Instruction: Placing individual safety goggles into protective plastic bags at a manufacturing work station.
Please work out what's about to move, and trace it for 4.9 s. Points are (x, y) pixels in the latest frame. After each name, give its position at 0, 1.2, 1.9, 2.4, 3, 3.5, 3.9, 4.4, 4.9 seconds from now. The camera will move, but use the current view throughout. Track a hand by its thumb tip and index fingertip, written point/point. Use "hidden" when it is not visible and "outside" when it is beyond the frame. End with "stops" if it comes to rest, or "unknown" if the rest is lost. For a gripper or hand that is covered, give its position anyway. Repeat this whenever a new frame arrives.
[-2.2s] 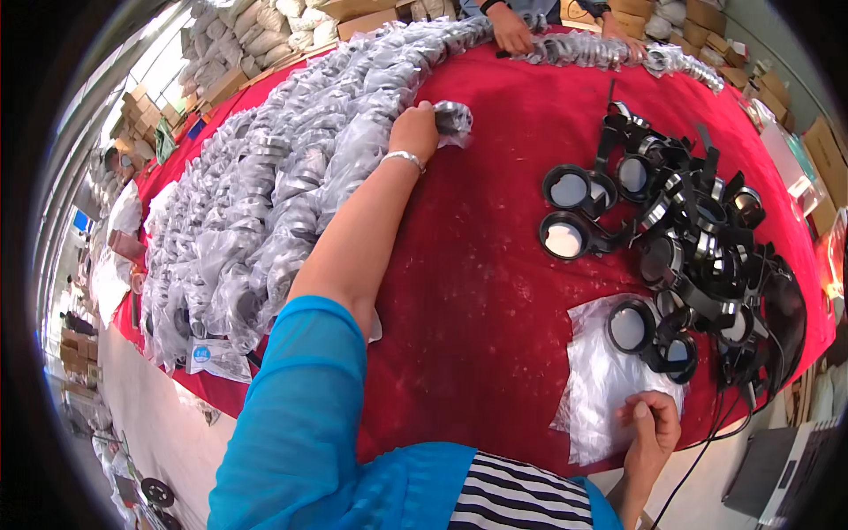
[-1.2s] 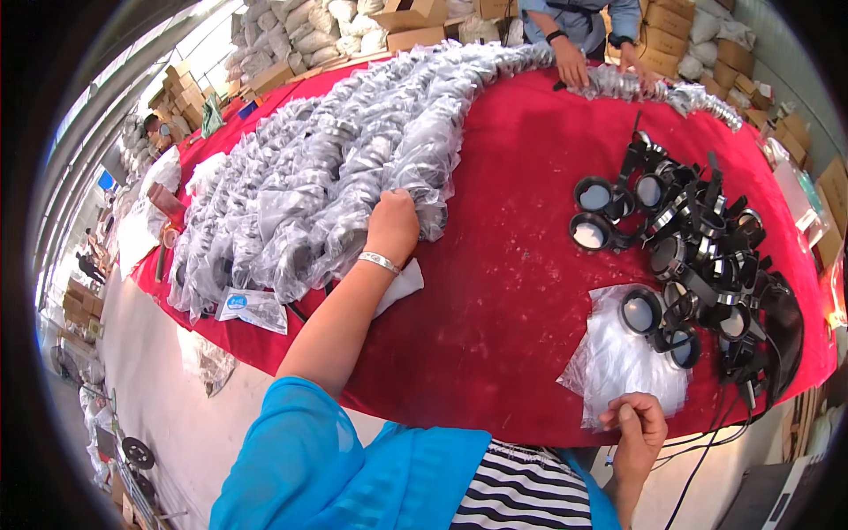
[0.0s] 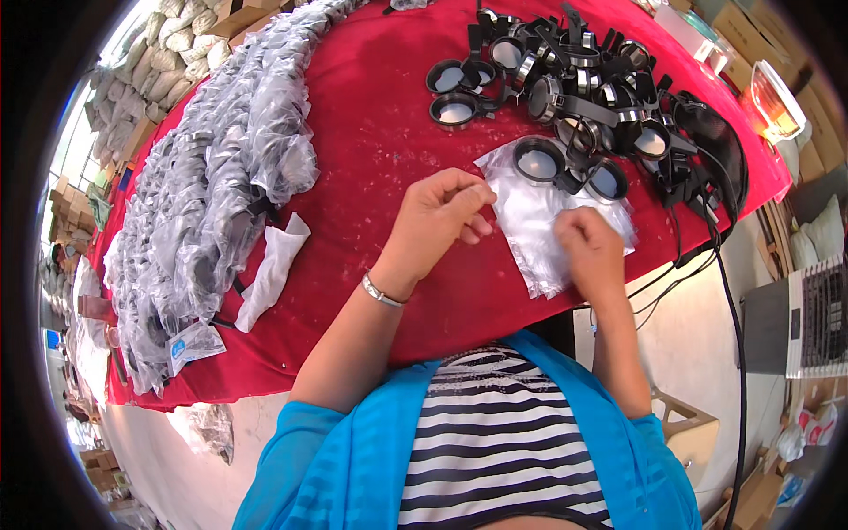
round black and steel goggle piece: (454, 111) (454, 111) (454, 111) (454, 111) (473, 93) (424, 134) (430, 144) (515, 266) (513, 228)
clear plastic bag: (541, 228) (504, 246) (512, 243) (536, 221) (531, 220) (517, 237) (530, 247) (525, 220) (500, 234)
left hand: (481, 190)/(491, 195) (426, 173)/(424, 159) (488, 226)/(476, 231) (470, 159)/(466, 157) (457, 82)/(464, 81) (377, 174)/(373, 144) (400, 157)/(403, 130) (477, 280)/(497, 244) (482, 253)/(475, 228)
right hand: (566, 225)/(567, 225) (559, 236)/(559, 239) (557, 228)/(543, 230) (573, 233)/(577, 221) (565, 240)/(563, 219) (563, 237)/(560, 234) (588, 237)/(579, 238) (576, 225)/(565, 218) (487, 298)/(490, 292)

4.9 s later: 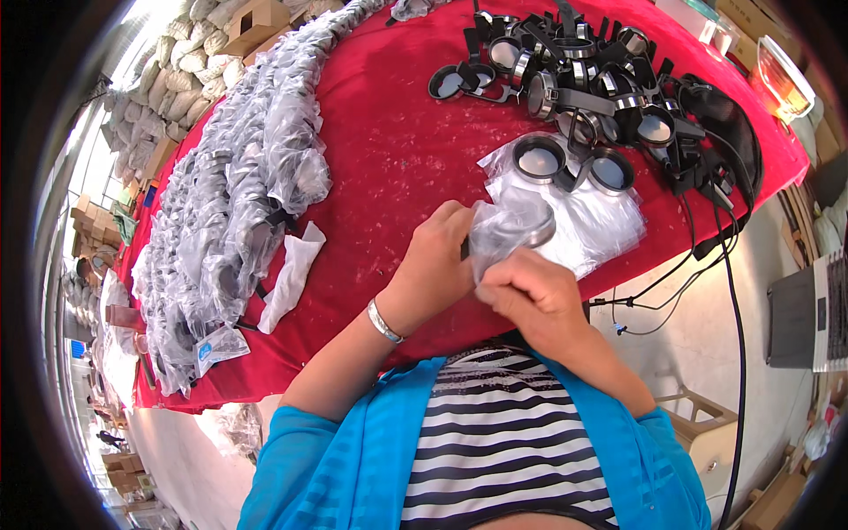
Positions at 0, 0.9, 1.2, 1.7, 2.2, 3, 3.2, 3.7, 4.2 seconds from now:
round black and steel goggle piece: (519, 225) (529, 254) (517, 270) (526, 252) (367, 208) (311, 176) stops
clear plastic bag: (506, 232) (528, 261) (512, 275) (518, 244) (376, 202) (306, 179) stops
round black and steel goggle piece: (447, 83) (447, 83) (447, 83) (447, 83) (447, 83) (447, 83) (447, 83) (466, 111) (415, 157)
left hand: (487, 251)/(479, 227) (497, 258)/(489, 253) (491, 259)/(479, 244) (497, 273)/(485, 221) (343, 250)/(338, 241) (273, 216)/(259, 211) (427, 145)/(418, 123) (473, 141)/(464, 140) (451, 173)/(455, 184)
right hand: (488, 294)/(491, 288) (543, 259)/(544, 242) (536, 268)/(532, 250) (540, 263)/(541, 242) (519, 253)/(518, 229) (527, 249)/(525, 240) (537, 240)/(539, 223) (540, 251)/(540, 234) (538, 247)/(540, 230)

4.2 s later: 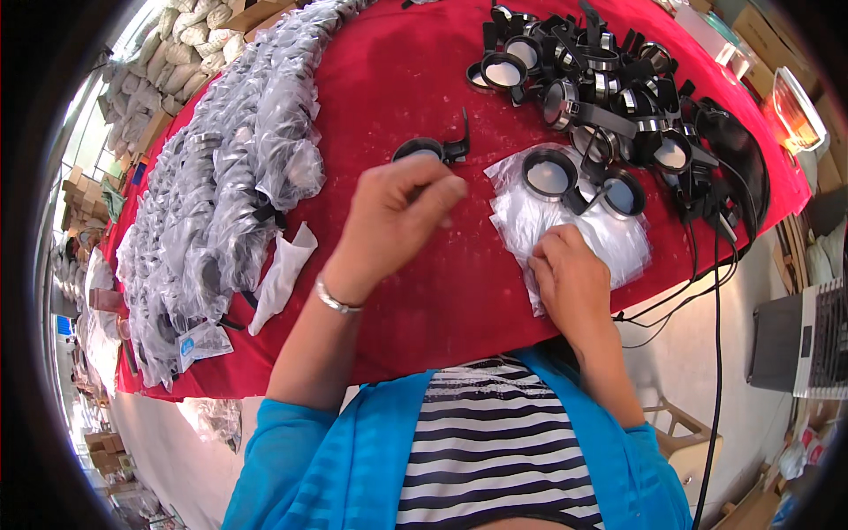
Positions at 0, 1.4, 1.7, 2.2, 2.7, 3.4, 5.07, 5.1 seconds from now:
round black and steel goggle piece: (420, 151) (420, 151) (420, 151) (420, 151) (420, 151) (408, 163) (420, 167) (426, 167)
clear plastic bag: (563, 232) (509, 243) (518, 271) (510, 280) (539, 271) (527, 262) (546, 236) (551, 236)
left hand: (456, 186)/(458, 197) (442, 195)/(446, 185) (507, 256)/(481, 249) (507, 257)/(486, 260) (470, 201)/(466, 192) (341, 195)/(348, 185) (387, 191)/(398, 172) (385, 190)/(405, 172)
right hand: (538, 266)/(541, 248) (549, 256)/(546, 253) (538, 255)/(531, 250) (519, 280)/(518, 285) (607, 254)/(587, 262) (574, 253)/(567, 261) (604, 256)/(591, 259) (613, 254)/(598, 254)

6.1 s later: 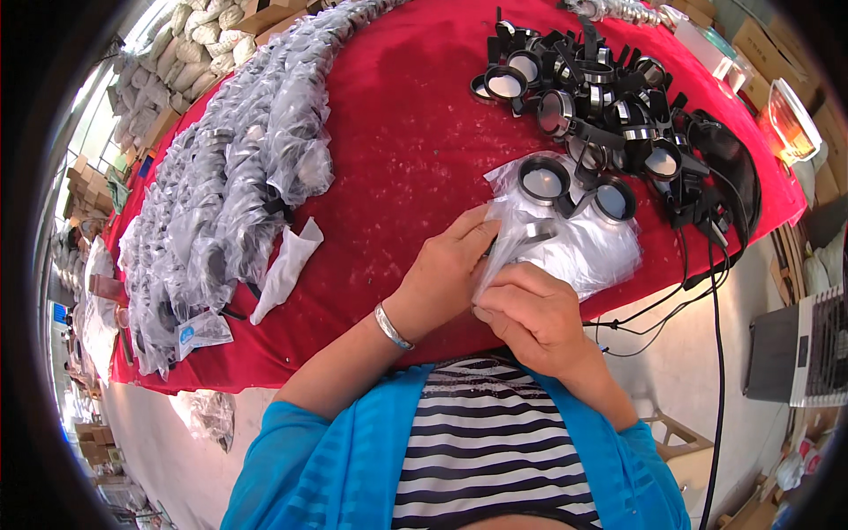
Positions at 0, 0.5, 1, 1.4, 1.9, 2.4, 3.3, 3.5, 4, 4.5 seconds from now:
round black and steel goggle piece: (527, 233) (521, 236) (532, 255) (509, 266) (331, 167) (322, 166) (352, 180) (356, 177) (370, 188) (369, 165)
clear plastic bag: (510, 238) (506, 223) (513, 264) (508, 270) (338, 166) (324, 167) (356, 177) (360, 177) (366, 183) (368, 165)
left hand: (494, 264)/(504, 226) (492, 262)/(496, 236) (491, 251)/(486, 199) (471, 277)/(463, 264) (310, 173)/(303, 174) (304, 180)/(295, 177) (331, 194)/(324, 187) (333, 185)/(328, 176) (348, 192)/(343, 188) (340, 186)/(337, 182)
right hand: (490, 312)/(484, 302) (542, 252)/(552, 218) (537, 262)/(544, 256) (514, 270)/(526, 262) (521, 275)/(520, 261) (510, 279)/(505, 272) (507, 288)/(504, 283) stops

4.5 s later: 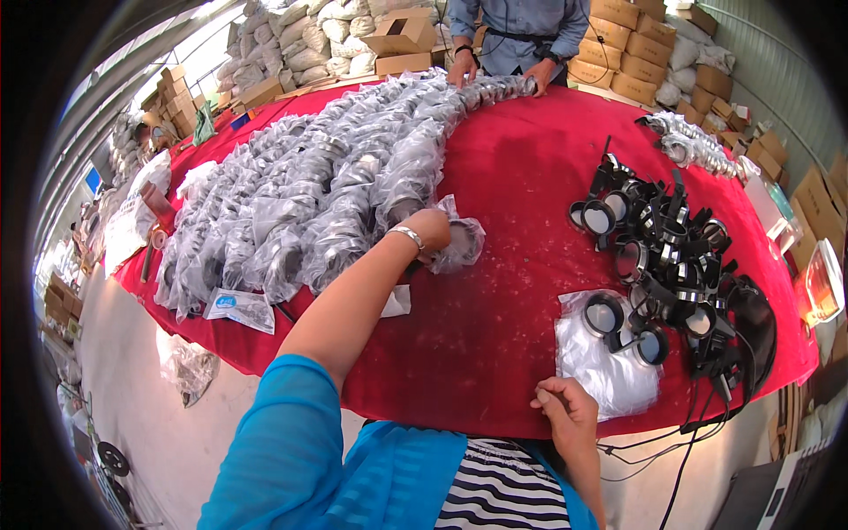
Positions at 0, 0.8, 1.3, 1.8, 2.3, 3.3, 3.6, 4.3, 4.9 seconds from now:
round black and steel goggle piece: (460, 241) (459, 236) (480, 225) (452, 239) (444, 240) (420, 223) (418, 229) (419, 229) (419, 215)
clear plastic bag: (458, 240) (459, 236) (482, 227) (453, 239) (445, 241) (423, 223) (421, 230) (422, 230) (421, 215)
left hand: (427, 247)/(425, 242) (438, 233)/(430, 219) (460, 216)/(456, 212) (438, 230)/(435, 218) (421, 230)/(424, 218) (396, 215)/(393, 214) (392, 223)/(385, 215) (390, 225)/(383, 215) (390, 213)/(384, 204)

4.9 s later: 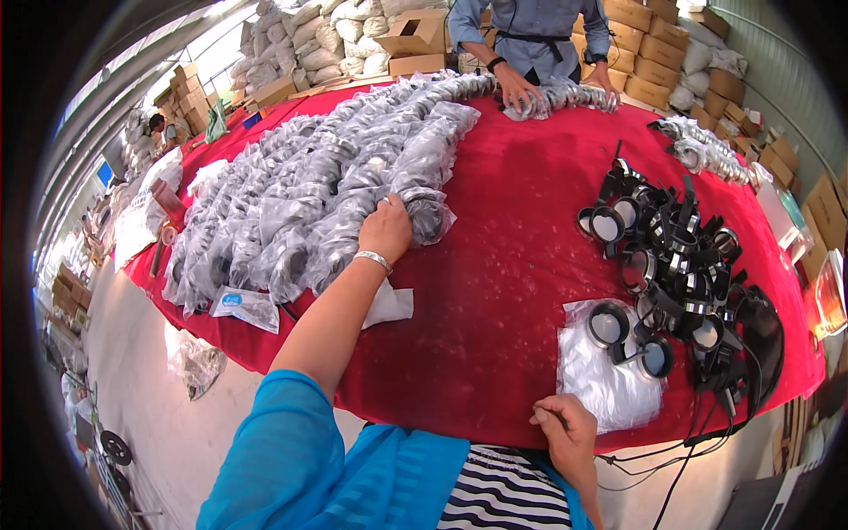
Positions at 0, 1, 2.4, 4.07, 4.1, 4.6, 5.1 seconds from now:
round black and steel goggle piece: (425, 219) (440, 176) hidden (496, 169) stops
clear plastic bag: (428, 219) (443, 176) hidden (493, 169) stops
clear plastic bag: hidden (599, 384) (599, 384) (599, 384) (599, 384) (588, 384) (552, 388)
left hand: (397, 215)/(391, 206) (417, 169)/(413, 162) (475, 148)/(474, 130) (551, 254)/(554, 254) (556, 254)/(560, 255) (588, 290)/(591, 296) (574, 350)/(584, 350)
right hand: (543, 413)/(541, 410) (552, 416)/(547, 412) (536, 419)/(536, 410) (569, 496)/(562, 474) (568, 470)/(565, 453) (599, 393)/(602, 393) (572, 409)/(587, 390)

